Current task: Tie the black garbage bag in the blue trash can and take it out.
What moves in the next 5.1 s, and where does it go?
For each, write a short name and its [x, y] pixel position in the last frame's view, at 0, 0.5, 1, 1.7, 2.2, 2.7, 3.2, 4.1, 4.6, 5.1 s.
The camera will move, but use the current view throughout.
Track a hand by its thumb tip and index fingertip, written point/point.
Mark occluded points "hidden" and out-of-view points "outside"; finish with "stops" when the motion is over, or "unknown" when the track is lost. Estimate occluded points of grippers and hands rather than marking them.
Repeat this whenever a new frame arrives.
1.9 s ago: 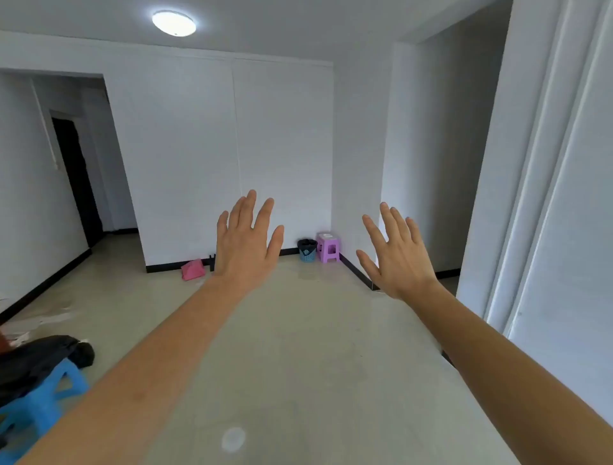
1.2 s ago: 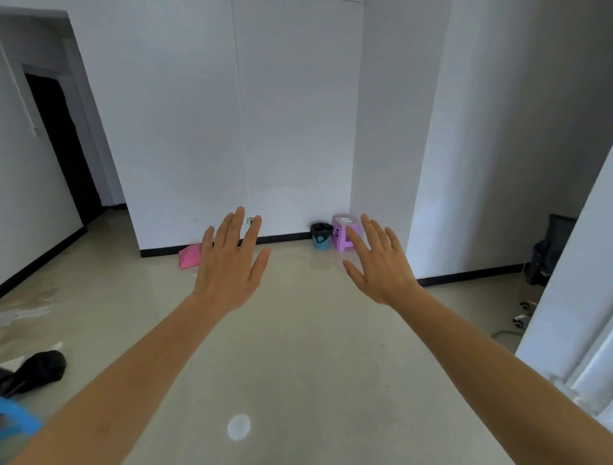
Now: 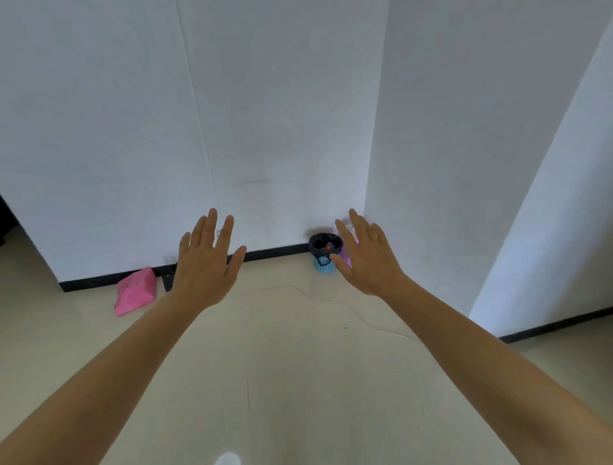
blue plastic trash can: [325, 261] [325, 261] [325, 261] [325, 261] [325, 261] [323, 249] [317, 251] [310, 235] stops
left hand: [242, 252]/[229, 227] [285, 175]/[282, 163] [293, 144]/[291, 136] [305, 166]/[307, 163] [313, 224]/[313, 222] [311, 244]/[310, 239] [302, 242]/[302, 250] [320, 235]/[322, 234] [320, 228]/[320, 229] [318, 222]/[319, 228]
right hand: [334, 256]/[342, 223] [328, 181]/[338, 172] [318, 156]/[324, 147] [320, 174]/[328, 171] [325, 232]/[334, 233] [323, 248]/[329, 255] [335, 255]/[336, 256] [331, 249]/[340, 253] [337, 244]/[342, 245] [339, 233]/[349, 232]

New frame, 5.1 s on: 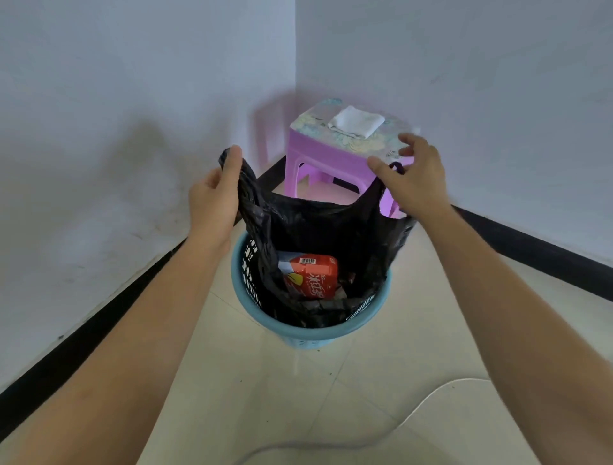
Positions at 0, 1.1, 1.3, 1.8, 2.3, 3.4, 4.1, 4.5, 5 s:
black garbage bag with trash: [318, 254] [306, 273] [304, 278] [309, 277] [305, 283] [301, 288] [308, 288] [303, 289] [297, 290]
left hand: [239, 144]/[246, 175] [300, 196]/[288, 203] [303, 198]/[290, 209] [272, 207]/[279, 213] [262, 225]/[272, 218] [298, 228]/[298, 243] [292, 227]/[306, 242] [276, 229]/[283, 225] [274, 235]/[287, 235]
right hand: [372, 157]/[400, 135] [310, 219]/[328, 239] [292, 242]/[315, 253] [349, 218]/[340, 235] [337, 227]/[336, 246] [303, 260]/[315, 262] [352, 193]/[345, 206] [312, 276]/[320, 281] [308, 248]/[299, 244]

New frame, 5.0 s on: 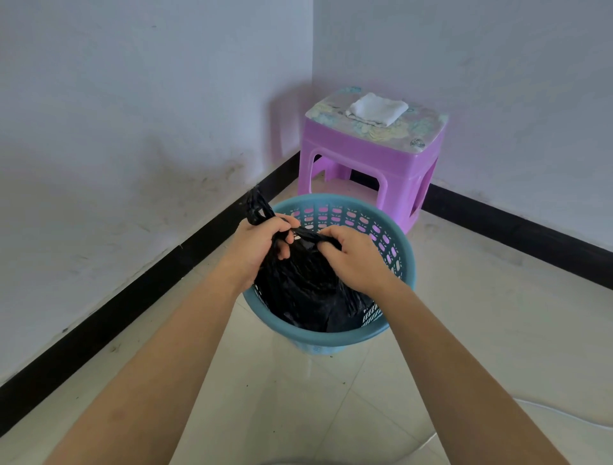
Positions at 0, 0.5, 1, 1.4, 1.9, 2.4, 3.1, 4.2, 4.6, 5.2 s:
black garbage bag with trash: [308, 288] [309, 287] [315, 280] [322, 278] [321, 281] [318, 284] [321, 286] [312, 283] [309, 286] [314, 289]
left hand: [285, 227]/[299, 227] [272, 231]/[272, 227] [277, 205]/[288, 226] [249, 199]/[251, 219] [251, 191]/[259, 216] [264, 175]/[275, 199] [320, 269]/[289, 229] [290, 227]/[297, 229] [299, 250]/[308, 238] [301, 225]/[310, 234]
right hand: [322, 242]/[312, 238] [323, 257]/[313, 276] [373, 197]/[354, 204] [405, 204]/[408, 212] [428, 199]/[415, 214] [340, 229]/[348, 247] [348, 236]/[345, 248] [338, 228]/[350, 255] [321, 246]/[334, 258] [318, 232]/[321, 224]

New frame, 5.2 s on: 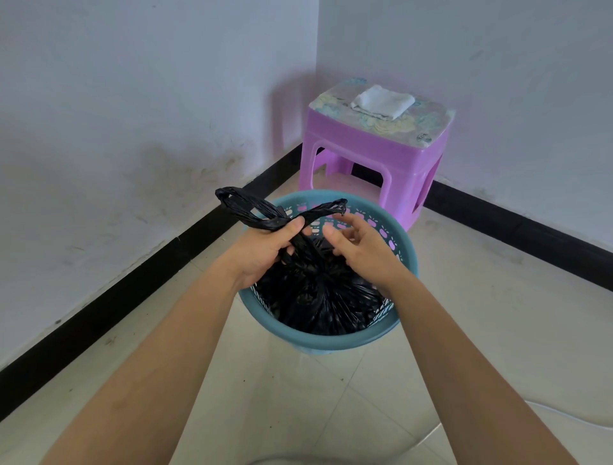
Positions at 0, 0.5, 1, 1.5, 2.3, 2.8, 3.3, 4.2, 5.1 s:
black garbage bag with trash: [316, 286] [324, 288] [321, 285] [313, 277] [315, 280] [312, 281] [316, 282] [317, 282] [315, 220]
left hand: [304, 219]/[313, 229] [296, 213]/[316, 220] [286, 207]/[292, 230] [297, 236]/[268, 233] [302, 236]/[287, 229] [309, 237]/[311, 223] [305, 241]/[305, 229] [300, 236]/[286, 221] [294, 180]/[278, 153]
right hand: [322, 227]/[324, 219] [369, 184]/[354, 185] [363, 197]/[348, 201] [338, 236]/[344, 223] [311, 250]/[320, 251] [317, 241]/[328, 244] [315, 256]/[321, 248] [329, 240]/[326, 241] [349, 169]/[347, 171]

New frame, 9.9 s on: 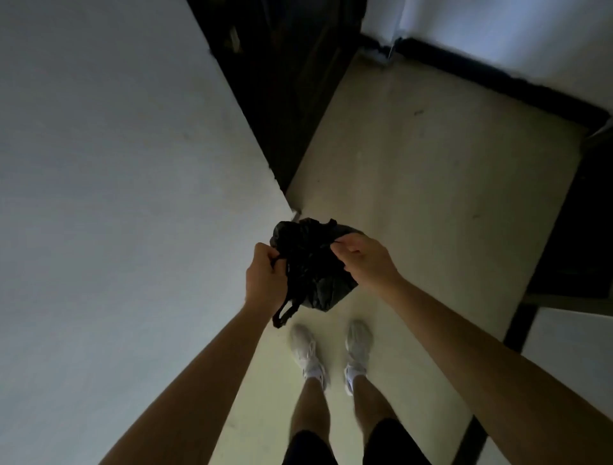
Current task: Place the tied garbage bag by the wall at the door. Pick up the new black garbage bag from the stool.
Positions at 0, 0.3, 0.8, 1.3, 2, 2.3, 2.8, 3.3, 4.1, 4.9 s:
black garbage bag with trash: [314, 266] [304, 278] [293, 272] [293, 272] hidden hidden hidden hidden hidden hidden
left hand: [275, 263]/[275, 261] [285, 268]/[285, 267] [265, 261]/[265, 261] [129, 358]/[86, 330] unknown
right hand: [330, 243]/[329, 248] [317, 261]/[317, 263] [309, 254]/[306, 254] [203, 305]/[194, 251] unknown

